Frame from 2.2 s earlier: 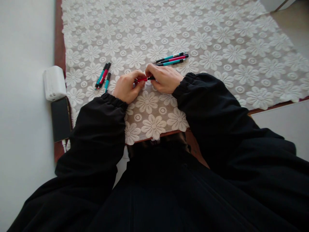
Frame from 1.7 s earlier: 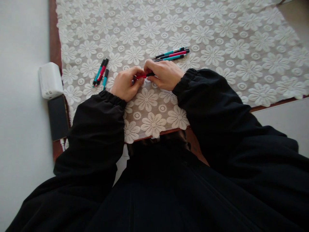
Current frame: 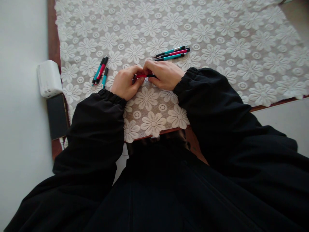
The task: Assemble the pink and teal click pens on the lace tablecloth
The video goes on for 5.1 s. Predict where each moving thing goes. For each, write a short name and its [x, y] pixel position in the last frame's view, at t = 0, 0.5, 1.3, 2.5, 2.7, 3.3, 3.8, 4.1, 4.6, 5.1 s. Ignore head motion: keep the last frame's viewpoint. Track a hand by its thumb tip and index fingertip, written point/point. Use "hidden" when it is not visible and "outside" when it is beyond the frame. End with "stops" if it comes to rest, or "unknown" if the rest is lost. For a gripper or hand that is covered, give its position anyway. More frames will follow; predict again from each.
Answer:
right hand: [151, 80]/[144, 75] [149, 80]/[143, 76] [150, 80]/[144, 76] [149, 82]/[142, 76] [149, 80]/[143, 76] [145, 76]/[144, 73] [145, 74]/[145, 71] stops

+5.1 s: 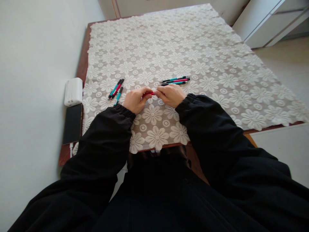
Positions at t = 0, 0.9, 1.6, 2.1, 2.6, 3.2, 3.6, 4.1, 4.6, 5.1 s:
pink click pen with black grip: [154, 93] [153, 90] [171, 72] [171, 81] [170, 83] hidden hidden hidden hidden hidden
teal click pen with black grip: [119, 95] [119, 95] [119, 95] [119, 95] [119, 95] hidden hidden hidden hidden [123, 82]
left hand: [150, 96]/[152, 94] [149, 92]/[153, 90] [152, 94]/[150, 82] [149, 97]/[148, 87] [149, 97]/[149, 89] [135, 91]/[137, 86] [129, 92]/[134, 86] [128, 91]/[132, 85] [127, 92]/[132, 87] [133, 76]/[131, 73]
right hand: [153, 93]/[156, 96] [154, 92]/[154, 91] [168, 74]/[160, 75] [169, 83]/[164, 82] [167, 85]/[162, 85] [164, 87]/[160, 88] [162, 89]/[157, 88] [165, 87]/[161, 87] [161, 87]/[156, 87] [156, 90]/[154, 91]

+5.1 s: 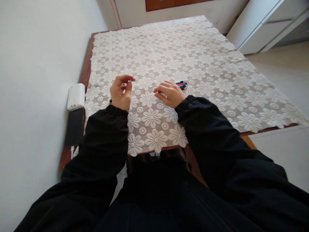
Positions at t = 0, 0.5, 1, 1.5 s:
teal click pen with black grip: [124, 87] [148, 94] [155, 95] [155, 98]
left hand: [133, 81]/[132, 79] [139, 86]/[134, 84] [146, 97]/[146, 94] [149, 101]/[149, 99]

